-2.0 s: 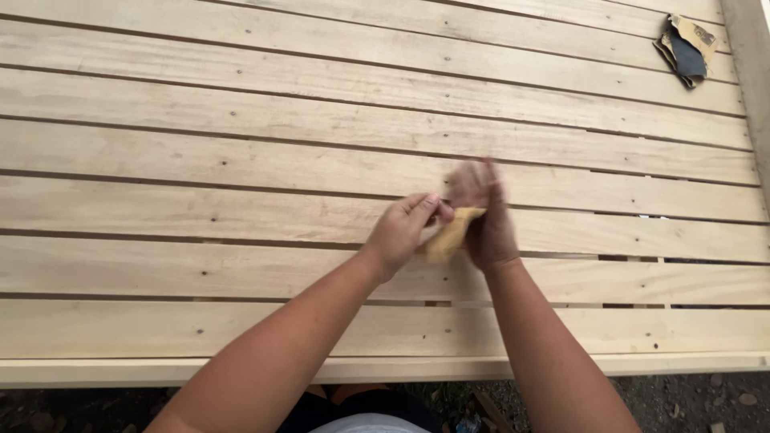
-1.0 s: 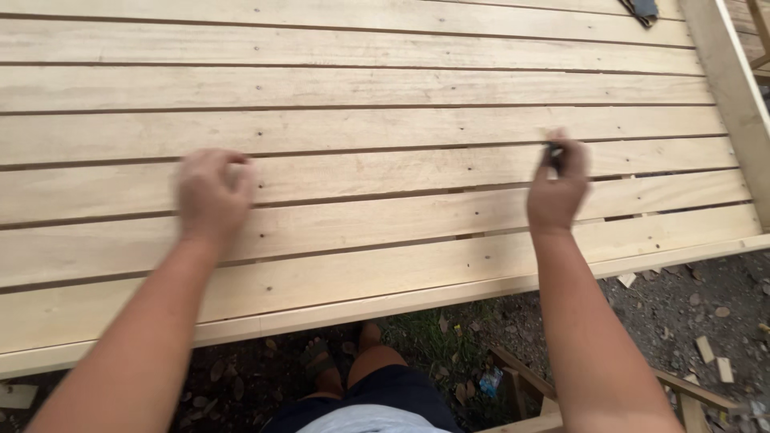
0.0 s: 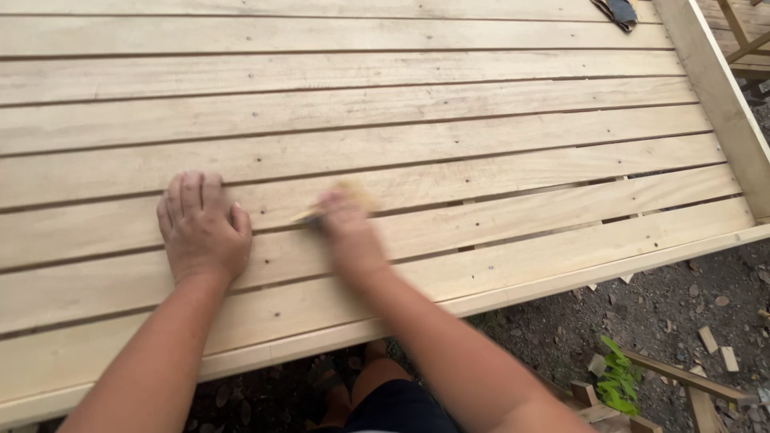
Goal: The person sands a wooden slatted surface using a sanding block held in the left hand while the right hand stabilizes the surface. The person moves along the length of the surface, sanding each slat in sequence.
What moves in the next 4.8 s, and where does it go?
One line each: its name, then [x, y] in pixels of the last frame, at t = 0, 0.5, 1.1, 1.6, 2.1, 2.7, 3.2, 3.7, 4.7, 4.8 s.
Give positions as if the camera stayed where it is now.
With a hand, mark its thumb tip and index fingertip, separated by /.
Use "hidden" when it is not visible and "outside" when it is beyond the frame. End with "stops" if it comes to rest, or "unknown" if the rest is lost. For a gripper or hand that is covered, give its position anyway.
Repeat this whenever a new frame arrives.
small folded yellow and black sandpaper piece: [334, 203] [357, 192] [311, 212] [428, 188] [462, 187] [481, 198] [431, 206] [412, 226] [547, 215] [579, 208]
left hand: [238, 209]/[214, 176] [239, 206]/[213, 174] [238, 205]/[214, 173] [235, 202]/[217, 172] [234, 202]/[215, 172] [221, 205]/[203, 169] [192, 198]/[179, 171] [201, 196]/[190, 176] [290, 192]/[263, 165] [347, 191]/[326, 159]
right hand: [337, 223]/[329, 196] [351, 198]/[344, 180] [310, 227]/[294, 200] [422, 197]/[418, 180] [450, 182]/[443, 178] [458, 197]/[453, 183] [421, 217]/[412, 206] [403, 227]/[398, 217] [533, 229]/[527, 204] [569, 221]/[565, 198]

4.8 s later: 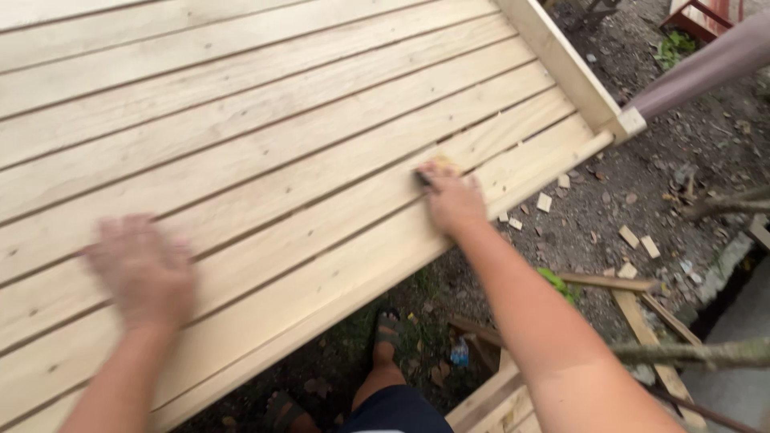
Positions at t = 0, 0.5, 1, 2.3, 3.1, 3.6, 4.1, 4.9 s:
small folded yellow and black sandpaper piece: [436, 171] [326, 205] [378, 141] [295, 188] [384, 110] [417, 68] [299, 98] [362, 48]
left hand: [177, 238]/[139, 211] [248, 194]/[212, 176] [248, 191]/[215, 179] [201, 195]/[159, 177] [194, 202]/[151, 184] [182, 164]/[120, 161] [186, 165]/[124, 162] [189, 169]/[128, 163]
right hand: [430, 187]/[422, 165] [335, 224]/[317, 203] [382, 156]/[364, 129] [293, 216]/[272, 191] [373, 121]/[362, 97] [407, 72]/[399, 61] [299, 107]/[283, 92] [347, 49]/[345, 37]

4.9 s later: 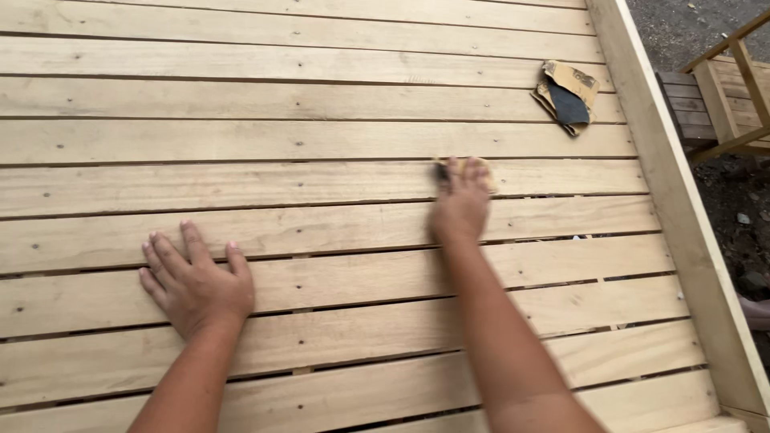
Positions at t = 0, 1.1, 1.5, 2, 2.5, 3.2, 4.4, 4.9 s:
small folded yellow and black sandpaper piece: [464, 176] [350, 183] [510, 176] [487, 178] [525, 185] [472, 219] [507, 259] [468, 281]
left hand: [232, 247]/[181, 223] [216, 247]/[169, 230] [380, 235]/[345, 201] [426, 218]/[402, 181] [425, 220]/[402, 181] [426, 216]/[402, 179] stops
right hand: [447, 173]/[452, 154] [335, 209]/[328, 181] [508, 186]/[517, 165] [491, 200]/[491, 177] [522, 206]/[527, 183] [472, 242]/[462, 218] [514, 280]/[502, 260] [476, 306]/[470, 274]

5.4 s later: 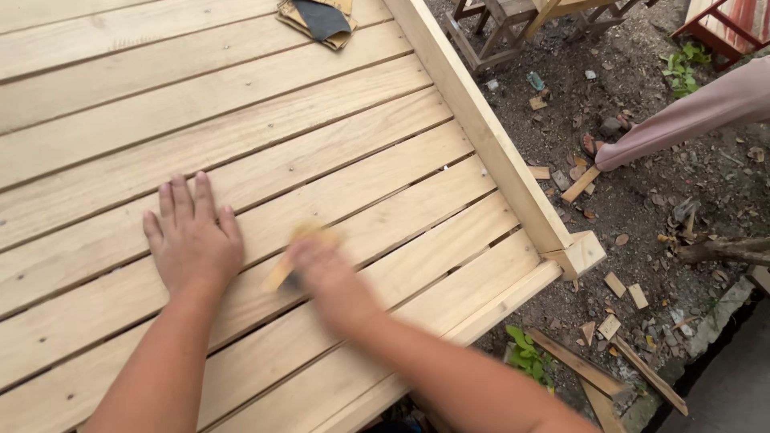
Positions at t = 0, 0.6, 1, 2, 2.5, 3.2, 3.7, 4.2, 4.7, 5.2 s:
small folded yellow and black sandpaper piece: [302, 254] [374, 216] [437, 179] [297, 223] [255, 238] [266, 247] [176, 348] [356, 251] [312, 310] [484, 208]
left hand: [225, 207]/[195, 173] [231, 215]/[204, 181] [236, 213]/[209, 179] [91, 321]/[62, 279] [95, 320]/[67, 279] [123, 360]/[102, 304] [174, 387]/[179, 356] [382, 294]/[373, 242] [345, 345]/[346, 289] [498, 259]/[490, 223]
right hand: [328, 263]/[308, 238] [382, 226]/[375, 208] [420, 189]/[422, 166] [289, 245]/[285, 222] [250, 261]/[243, 235] [243, 277]/[236, 248] [205, 348]/[200, 320] [458, 244]/[459, 230] [525, 232]/[514, 212] [533, 247]/[517, 212]

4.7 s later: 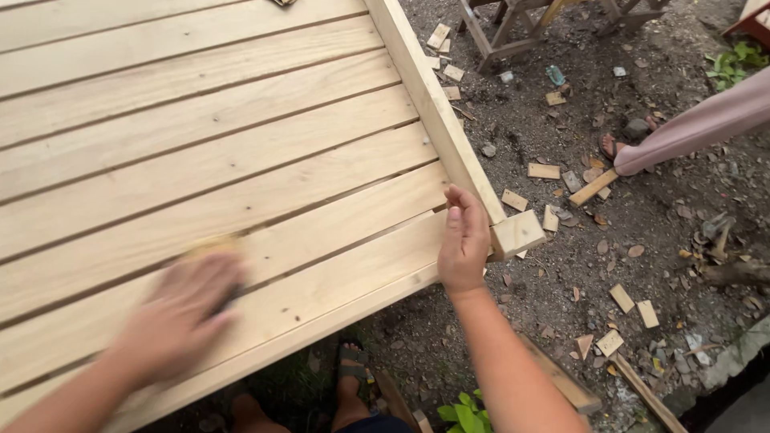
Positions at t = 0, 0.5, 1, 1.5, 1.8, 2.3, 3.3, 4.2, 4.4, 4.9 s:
small folded yellow and black sandpaper piece: [214, 265] [425, 184] [290, 287] [372, 254] [97, 367] [196, 301] [140, 235] outside outside outside
left hand: [249, 305]/[256, 249] [432, 239]/[435, 202] [290, 343]/[313, 302] [378, 302]/[390, 267] [97, 423]/[122, 380] [209, 355]/[223, 316] [173, 268]/[156, 232] outside outside [7, 208]/outside
right hand: [454, 208]/[449, 188] [448, 221]/[446, 186] [463, 229]/[452, 193] [413, 233]/[407, 209] [303, 228]/[311, 203] [317, 207]/[321, 183] [293, 232]/[311, 195] [116, 230]/[143, 185] [22, 212]/[55, 165] [45, 195]/[82, 151]

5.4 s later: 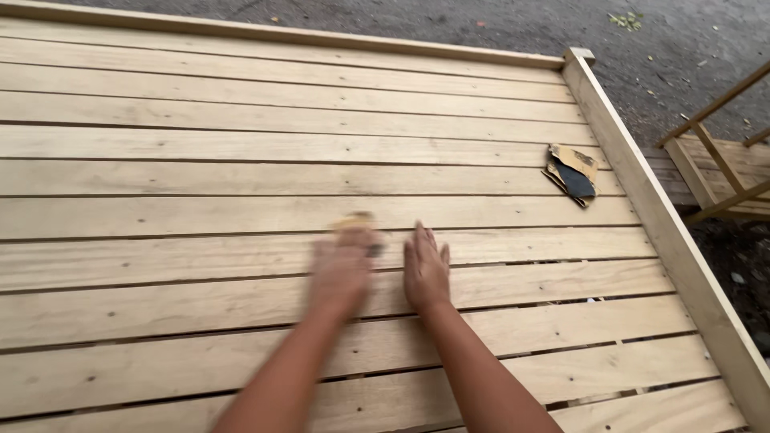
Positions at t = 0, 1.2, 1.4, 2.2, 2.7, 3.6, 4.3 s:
small folded yellow and black sandpaper piece: [357, 232] [58, 232] [285, 212] outside [87, 320] [49, 326] hidden
left hand: [349, 255]/[352, 242] [117, 241]/[99, 222] [302, 232]/[288, 205] outside [52, 360]/[75, 316] [101, 342]/[69, 284] [96, 359]/[81, 313]
right hand: [408, 242]/[417, 222] [404, 231]/[428, 210] [406, 227]/[428, 205] [237, 280]/[275, 250] [247, 275]/[282, 247] [227, 276]/[275, 247] [232, 272]/[275, 244]

